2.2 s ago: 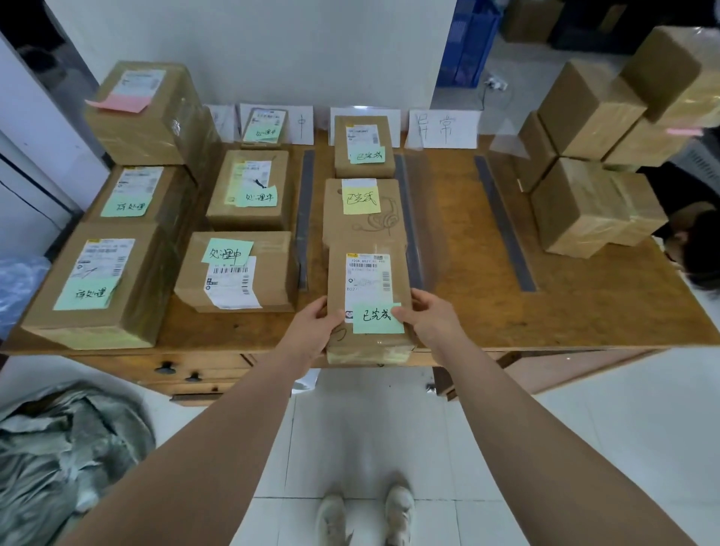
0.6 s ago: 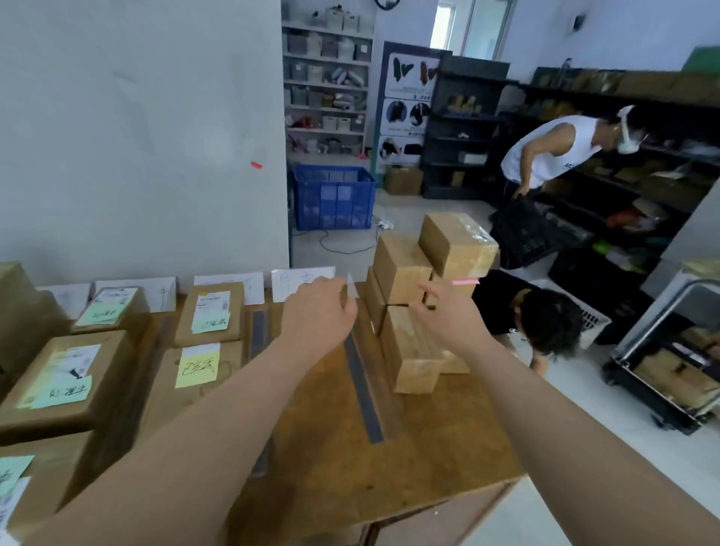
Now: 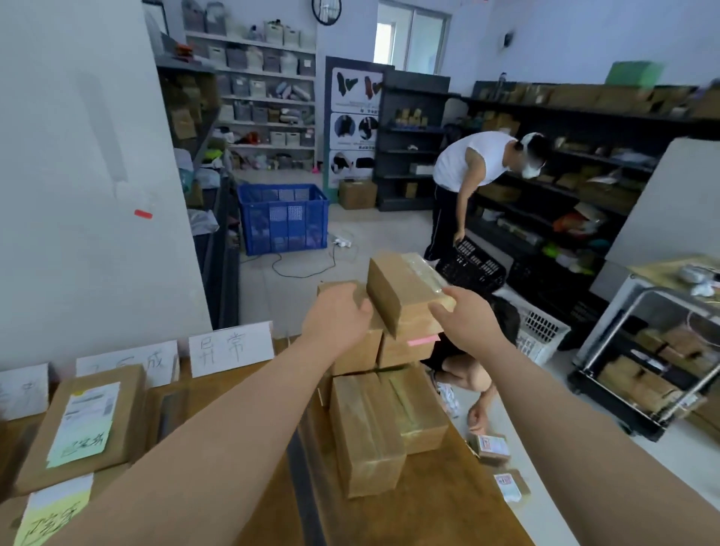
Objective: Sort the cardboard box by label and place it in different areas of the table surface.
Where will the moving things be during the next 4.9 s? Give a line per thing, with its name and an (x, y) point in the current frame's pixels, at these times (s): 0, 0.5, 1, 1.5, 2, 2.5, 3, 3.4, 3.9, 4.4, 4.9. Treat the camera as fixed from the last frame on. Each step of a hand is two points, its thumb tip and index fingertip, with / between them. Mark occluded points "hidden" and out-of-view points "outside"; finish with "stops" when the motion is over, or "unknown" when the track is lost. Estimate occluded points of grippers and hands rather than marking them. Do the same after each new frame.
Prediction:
cardboard box with pink note: (407, 293) (406, 295) (400, 283) (338, 261) (237, 297) (197, 324) (243, 403) (253, 410) (219, 386) (186, 407) (53, 486)
left hand: (365, 296)/(357, 291) (398, 286)/(384, 294) (390, 271)/(390, 275) (330, 273)/(311, 252) (198, 294)/(227, 301) (113, 356)/(126, 337) (195, 401)/(212, 402) (213, 410)/(225, 409) (173, 396)/(182, 392) (128, 431)/(125, 424) outside
right hand: (431, 302)/(443, 286) (446, 285)/(453, 295) (443, 262)/(433, 264) (384, 262)/(385, 242) (287, 272)/(284, 261) (204, 342)/(223, 326) (241, 400)/(262, 386) (252, 404)/(279, 383) (221, 388)/(242, 363) (191, 410)/(211, 379) (61, 488)/(98, 439)

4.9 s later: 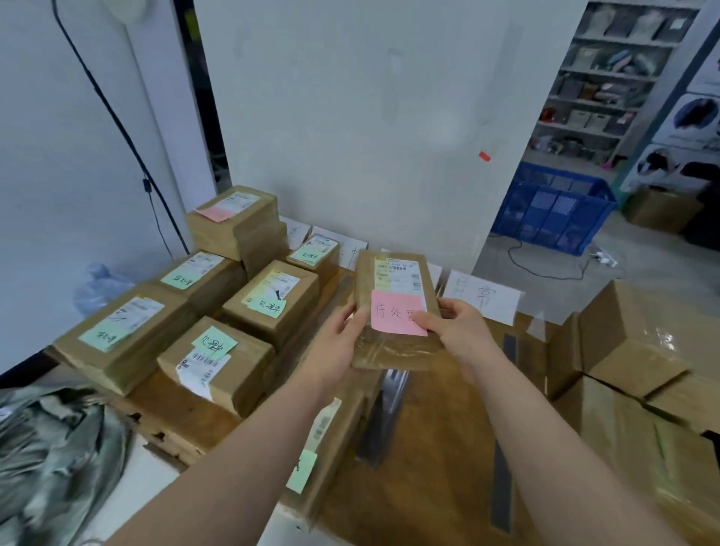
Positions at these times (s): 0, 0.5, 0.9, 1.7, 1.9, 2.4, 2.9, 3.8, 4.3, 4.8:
cardboard box with pink note: (396, 308) (244, 283) (163, 269) (161, 252) (162, 251) (154, 247) (154, 247) hidden hidden hidden
small cardboard box marked 2613 with green note: (613, 439) (613, 439) (613, 439) (613, 439) (613, 439) (613, 439) (613, 439) (613, 439) (601, 446) (591, 461)
left hand: (369, 306)/(359, 300) (211, 276)/(219, 273) (136, 261)/(149, 262) (141, 250)/(156, 250) (143, 250)/(158, 250) (138, 223)/(153, 217) (221, 273)/(245, 259) (535, 435)/(545, 403) (610, 433)/(595, 414) (611, 460)/(586, 452)
right hand: (410, 311)/(427, 297) (259, 285)/(288, 278) (177, 270)/(205, 267) (165, 259)/(193, 257) (165, 261)/(196, 257) (179, 248)/(208, 240) (247, 311)/(274, 301) (620, 528)/(648, 513) (663, 491)/(681, 487) (666, 493)/(644, 480)

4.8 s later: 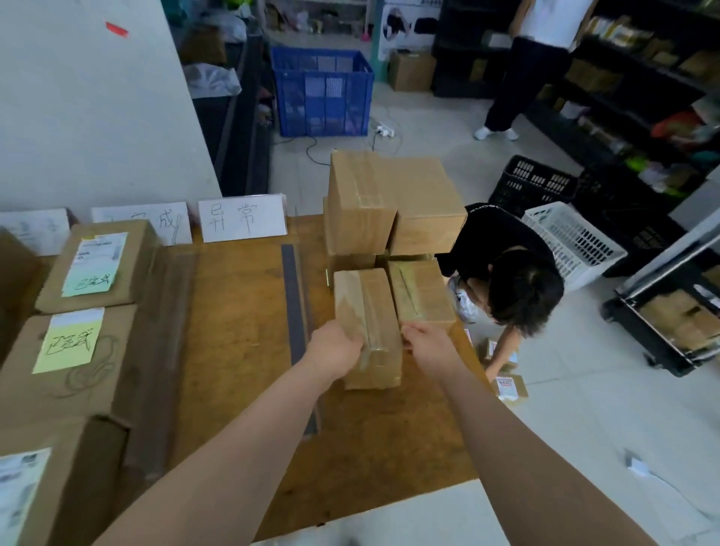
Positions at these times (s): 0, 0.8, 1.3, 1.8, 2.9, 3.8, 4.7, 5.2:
small cardboard box marked 2613 with green note: (368, 326) (309, 267) (272, 274) (242, 294) (275, 267) (260, 257) (247, 254) (240, 249)
clear plastic divider with dark base strip: (298, 326) (298, 326) (298, 326) (298, 326) (298, 326) (298, 326) (271, 337) (270, 350)
left hand: (358, 329)/(346, 329) (277, 282)/(279, 284) (214, 300)/(204, 278) (206, 291)/(211, 296) (248, 261)/(247, 262) (235, 255)/(235, 254) (233, 254)/(214, 255) (231, 247)/(222, 240)
right hand: (405, 326)/(394, 323) (371, 271)/(366, 257) (304, 290)/(311, 275) (247, 298)/(264, 272) (278, 268)/(292, 252) (288, 256)/(303, 241) (274, 256)/(288, 245) (265, 241)/(283, 227)

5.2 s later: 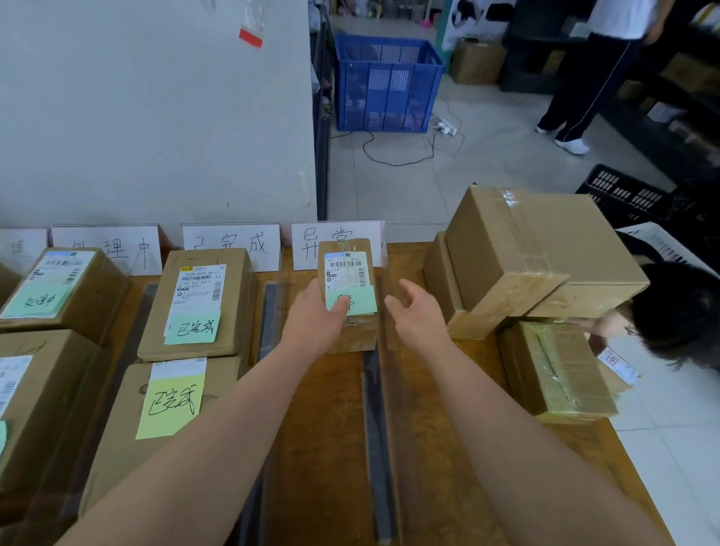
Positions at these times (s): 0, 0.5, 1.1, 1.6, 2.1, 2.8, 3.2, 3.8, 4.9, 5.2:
small yellow-taped cardboard box with green note: (556, 370) (556, 370) (538, 389) (526, 404) (492, 414) (356, 413) (347, 402) (344, 397) stops
left hand: (347, 297)/(335, 287) (478, 344)/(450, 298) (570, 395)/(502, 373) (515, 448)/(526, 424) (445, 473)/(428, 433) (314, 434)/(324, 417) (313, 421)/(310, 404) (310, 416)/(300, 400) (427, 270)/(395, 237) (494, 238)/(470, 233)
right hand: (387, 294)/(403, 274) (524, 350)/(534, 326) (600, 404)/(582, 398) (622, 434)/(606, 399) (574, 436)/(572, 419) (388, 423)/(395, 385) (378, 413)/(385, 382) (369, 407)/(382, 381) (527, 275)/(540, 253) (563, 237)/(555, 242)

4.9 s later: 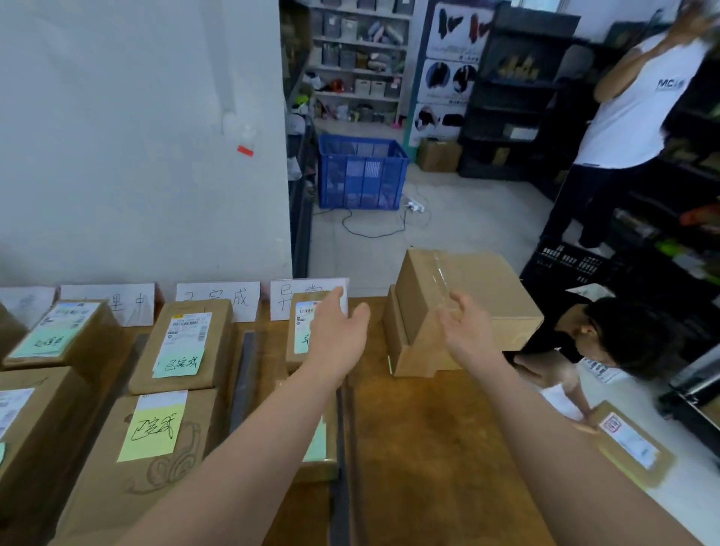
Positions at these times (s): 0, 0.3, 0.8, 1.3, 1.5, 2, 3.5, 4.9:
cardboard box marked 2616 with green note: (431, 298) (433, 298) (421, 289) (350, 296) (310, 300) (284, 326) (179, 323) (175, 324)
left hand: (361, 300)/(341, 280) (416, 281)/(403, 280) (418, 270)/(408, 284) (362, 293)/(330, 302) (268, 305)/(296, 302) (212, 354)/(214, 331) (115, 330)/(130, 322) (214, 336)/(214, 311)
right hand: (437, 305)/(450, 292) (468, 281)/(468, 287) (454, 277)/(443, 263) (385, 293)/(394, 267) (379, 286)/(363, 289) (310, 330)/(323, 309) (168, 321)/(186, 313) (279, 340)/(294, 309)

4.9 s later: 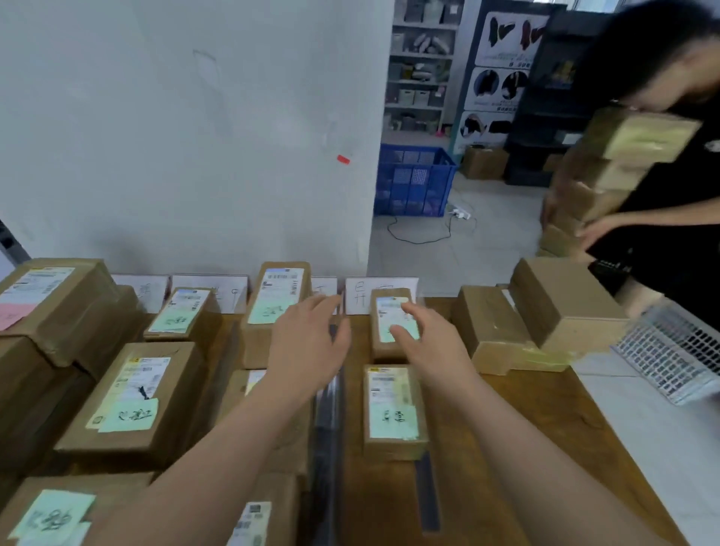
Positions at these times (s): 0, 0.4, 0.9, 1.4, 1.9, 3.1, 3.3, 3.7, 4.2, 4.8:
wide cardboard box with green note: (566, 303) (566, 303) (558, 305) (538, 306) (544, 328) (526, 367) (522, 377) (485, 376) (373, 387) (266, 395)
left hand: (344, 316)/(338, 296) (482, 338)/(469, 315) (573, 314)/(555, 302) (584, 300)/(554, 294) (685, 347)/(557, 329) (637, 417)/(542, 381) (593, 418)/(535, 389) (523, 420)/(484, 399) (392, 449)/(356, 431) (213, 424)/(207, 424)
right hand: (393, 323)/(401, 298) (538, 343)/(541, 322) (640, 325)/(640, 321) (635, 315)/(616, 313) (676, 345)/(639, 325) (640, 397)/(616, 372) (636, 411)/(610, 387) (595, 418)/(571, 387) (464, 417)/(445, 383) (270, 413)/(286, 409)

